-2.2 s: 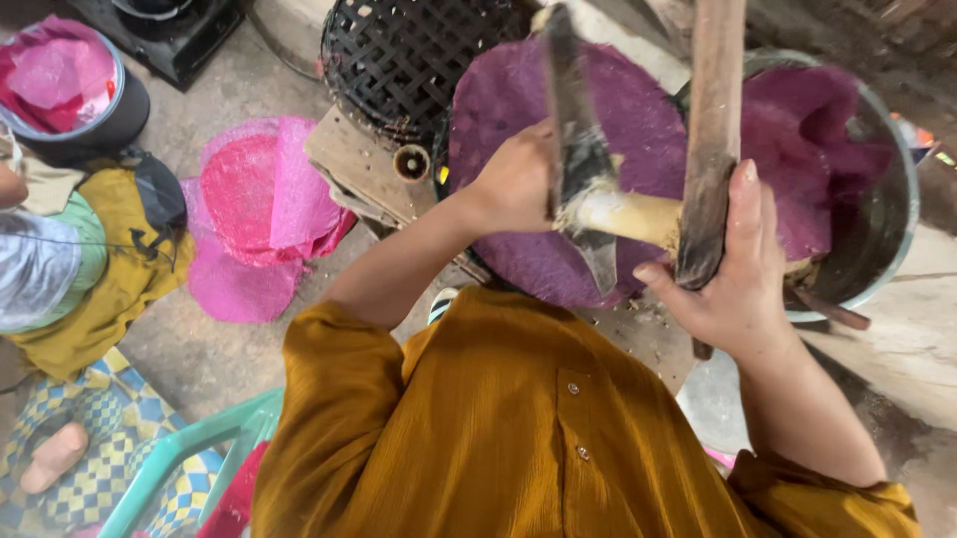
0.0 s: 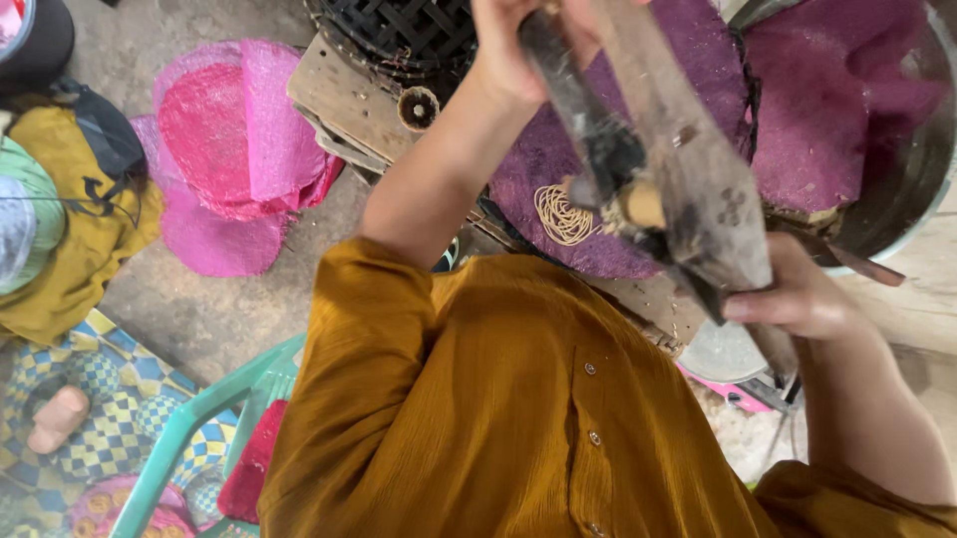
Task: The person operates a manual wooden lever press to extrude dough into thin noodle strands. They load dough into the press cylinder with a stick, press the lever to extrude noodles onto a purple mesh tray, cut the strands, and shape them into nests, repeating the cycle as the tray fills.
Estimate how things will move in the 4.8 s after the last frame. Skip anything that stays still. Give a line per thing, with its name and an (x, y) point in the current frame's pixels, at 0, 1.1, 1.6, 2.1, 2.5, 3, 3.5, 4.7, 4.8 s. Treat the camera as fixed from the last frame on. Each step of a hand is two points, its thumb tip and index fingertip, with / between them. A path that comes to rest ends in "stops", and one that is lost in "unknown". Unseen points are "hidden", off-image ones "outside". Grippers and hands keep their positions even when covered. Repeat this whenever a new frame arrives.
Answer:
dark wooden press half with metal cylinder: (613, 172) (597, 134) (573, 122) (541, 141) (580, 133) (565, 52) (549, 56) (614, 82) (623, 94)
wooden press half with white plunger: (695, 187) (670, 128) (638, 101) (612, 140) (634, 125) (621, 31) (604, 37) (671, 59) (676, 78)
right hand: (739, 314)/(704, 273) (708, 217)/(673, 190) (696, 217)/(671, 195) (659, 238)/(646, 208) (674, 210)/(660, 181) (673, 97)/(640, 138) (666, 118)/(649, 135) (724, 137)/(689, 158) (721, 140)/(692, 168)

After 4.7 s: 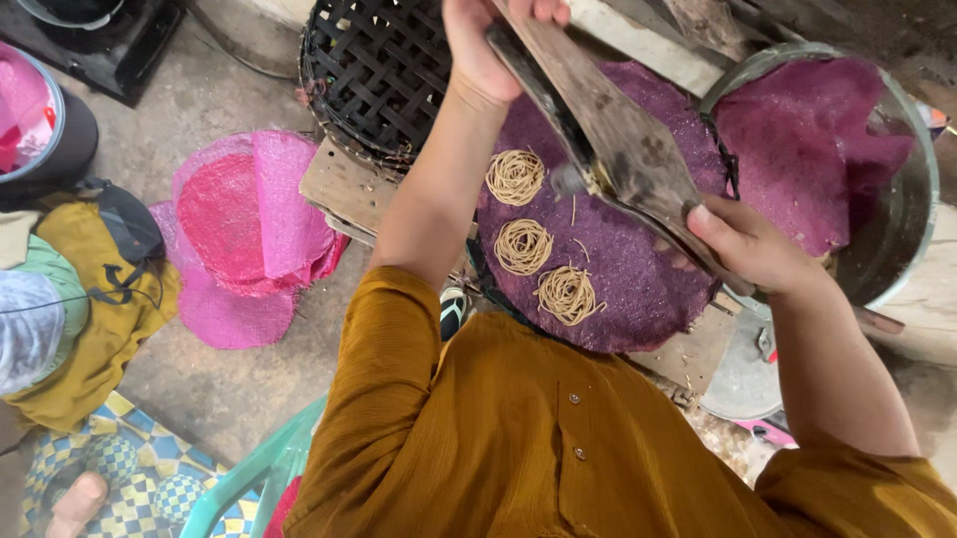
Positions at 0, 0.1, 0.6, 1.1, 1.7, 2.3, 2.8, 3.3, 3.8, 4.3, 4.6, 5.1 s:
dark wooden press half with metal cylinder: (589, 173) (598, 181) (585, 170) (571, 186) (604, 183) (850, 238) (856, 280) (756, 256) (724, 200) (706, 217) (713, 210) (716, 210)
wooden press half with white plunger: (636, 152) (643, 166) (635, 159) (614, 168) (644, 169) (932, 242) (887, 314) (927, 266) (842, 261) (799, 251) (809, 243) (813, 248)
long brown wooden stick: (870, 318) (870, 318) (870, 318) (870, 318) (870, 318) (870, 318) (870, 318) (870, 318) (844, 316) (798, 293) (792, 289) (843, 288)
left hand: outside/(508, 3) outside/(520, 13) outside/(509, 9) outside outside (807, 241)/(804, 221) (831, 305)/(808, 282) (751, 286)/(778, 238) (735, 241)/(769, 190) (728, 261)/(770, 204) (737, 258)/(783, 198) (740, 261)/(794, 207)
right hand: (691, 215)/(665, 227) (689, 214)/(669, 233) (687, 226)/(687, 236) (665, 233)/(666, 213) (681, 231)/(684, 227) (907, 209)/outside (918, 253)/(913, 264) outside (745, 283)/(746, 285) (750, 301)/(739, 298) (743, 294)/(750, 299) (798, 300)/(793, 303)

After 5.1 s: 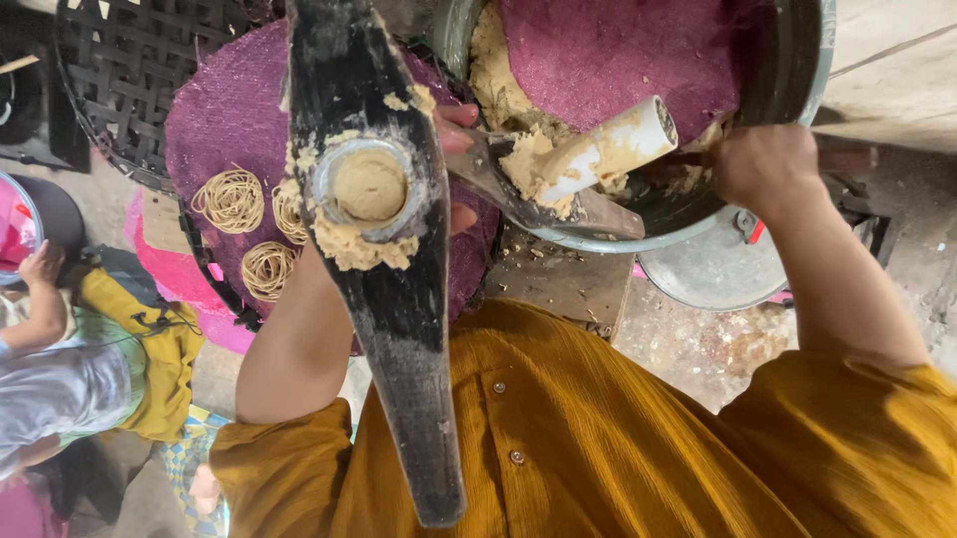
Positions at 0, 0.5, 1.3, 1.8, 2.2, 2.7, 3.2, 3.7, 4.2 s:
dark wooden press half with metal cylinder: (368, 185) (359, 200) (473, 182) (571, 143) (531, 93) (567, 120) (585, 105) (576, 92) (580, 96)
wooden press half with white plunger: (535, 179) (509, 213) (515, 247) (591, 227) (563, 201) (591, 213) (615, 201) (613, 191) (611, 188)
long brown wooden stick: (733, 158) (701, 183) (794, 176) (797, 205) (785, 173) (835, 375) (774, 307) (729, 220) (758, 248)
lump of beige dough: hidden hidden (660, 146) (574, 153) (533, 79) (567, 127) (578, 109) (569, 94) (573, 107)
left hand: (471, 217)/(453, 150) (425, 205)/(447, 164) (497, 225)/(502, 172) (559, 171)/(562, 129) (542, 111)/(541, 90) (552, 139)/(548, 121) (570, 146)/(558, 120) (557, 136)/(557, 121) (563, 129)/(554, 105)
right hand: (727, 170)/(728, 172) (694, 202)/(702, 202) (826, 184)/(812, 148) (736, 145)/(758, 98) (792, 89)/(801, 54) (647, 138)/(669, 120) (670, 114)/(720, 128) (772, 110)/(815, 100) (820, 74)/(892, 53)

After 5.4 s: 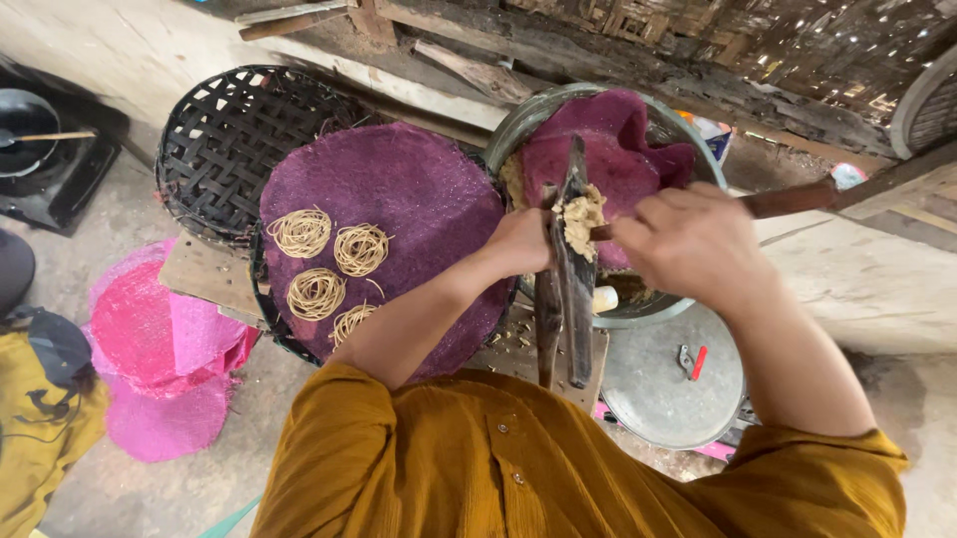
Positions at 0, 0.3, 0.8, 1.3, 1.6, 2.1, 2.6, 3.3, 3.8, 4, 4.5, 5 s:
dark wooden press half with metal cylinder: (574, 227) (541, 199) (559, 205) (564, 204) (555, 207) (564, 211) (475, 161) (439, 122) (386, 167) (353, 195) (344, 300) (390, 265)
wooden press half with white plunger: (591, 299) (566, 278) (587, 269) (593, 277) (590, 274) (577, 284) (532, 269) (531, 204) (505, 266) (490, 301) (490, 254) (431, 262)
long brown wooden stick: (733, 208) (724, 191) (676, 261) (655, 236) (650, 265) (686, 237) (678, 254) (627, 282) (631, 288) stops
lump of beige dough: (582, 220) (547, 192) (567, 202) (604, 197) (582, 219) (632, 196) (637, 210) (565, 265) hidden hidden hidden hidden
left hand: (561, 251)/(553, 235) (546, 214)/(538, 207) (557, 228)/(549, 210) (549, 237)/(547, 227) (554, 226)/(547, 216) (555, 232)/(549, 230) (495, 215)/(515, 170) (475, 148)/(478, 123) unknown
right hand: (630, 230)/(644, 234) (737, 195)/(759, 180) (676, 262)/(676, 258) (654, 241)/(660, 243) (629, 267)/(639, 261) (690, 245)/(694, 241) (675, 259)/(678, 256) (625, 287)/(629, 279) (613, 271)/(549, 255) (583, 282)/(456, 296) (494, 292)/(481, 239) (424, 333)/(444, 231)

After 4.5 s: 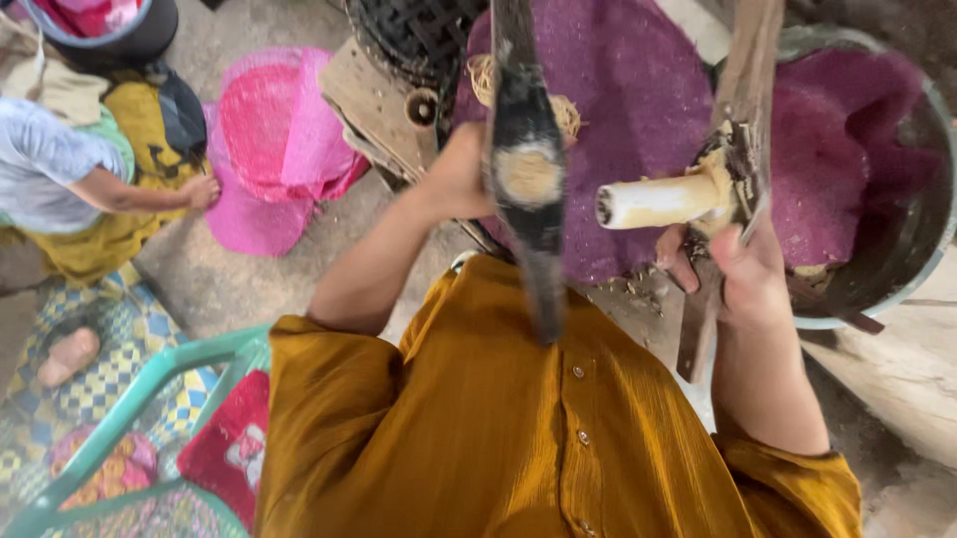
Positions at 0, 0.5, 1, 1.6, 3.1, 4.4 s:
dark wooden press half with metal cylinder: (528, 175) (596, 157) hidden hidden (479, 150) (627, 154)
wooden press half with white plunger: (733, 191) (667, 171) (376, 164) (389, 177) (545, 157) (695, 161)
left hand: (546, 200)/(560, 146) (598, 173)/(607, 120) (404, 174)/(415, 124) (374, 144)/(388, 104) (499, 179)/(500, 134) outside
right hand: (725, 236)/(719, 170) (601, 246)/(723, 138) (601, 258)/(583, 249) (585, 205)/(571, 186) (615, 256)/(595, 208) (735, 290)/(700, 273)

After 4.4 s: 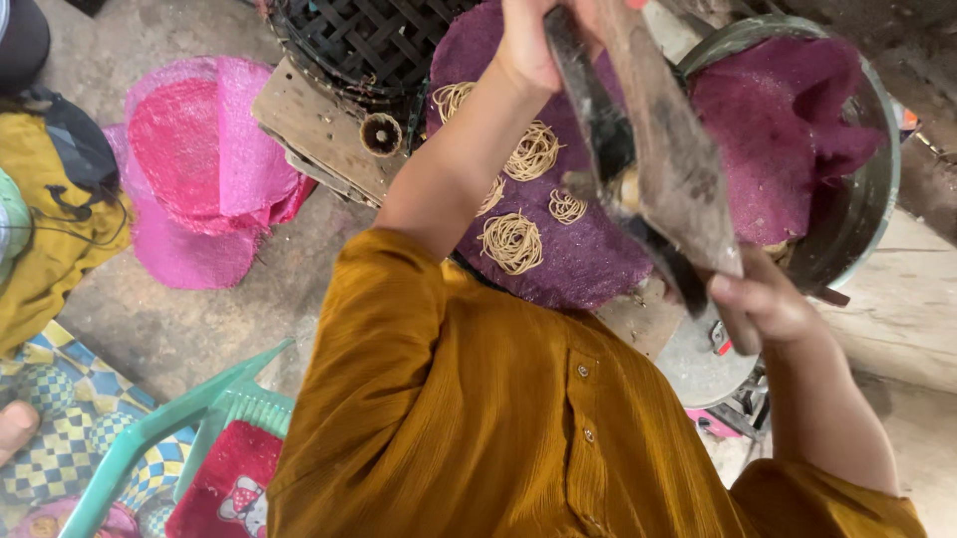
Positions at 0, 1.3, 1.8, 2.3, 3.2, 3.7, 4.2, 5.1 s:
dark wooden press half with metal cylinder: (613, 172) (640, 209) (628, 206) (583, 169) (653, 186) (639, 165) (611, 149) (616, 185)
wooden press half with white plunger: (680, 176) (708, 227) (691, 230) (649, 210) (707, 185) (689, 167) (667, 163) (665, 205)
left hand: outside/(613, 1) outside/(663, 34) (586, 10)/(624, 57) outside unknown
right hand: (725, 290)/(684, 270) (744, 324)/(694, 312) (728, 343)/(710, 328) (687, 323)/(682, 306) (743, 262)/(704, 273) (728, 242)/(714, 269) (709, 241)/(703, 250) (701, 279)/(687, 278)

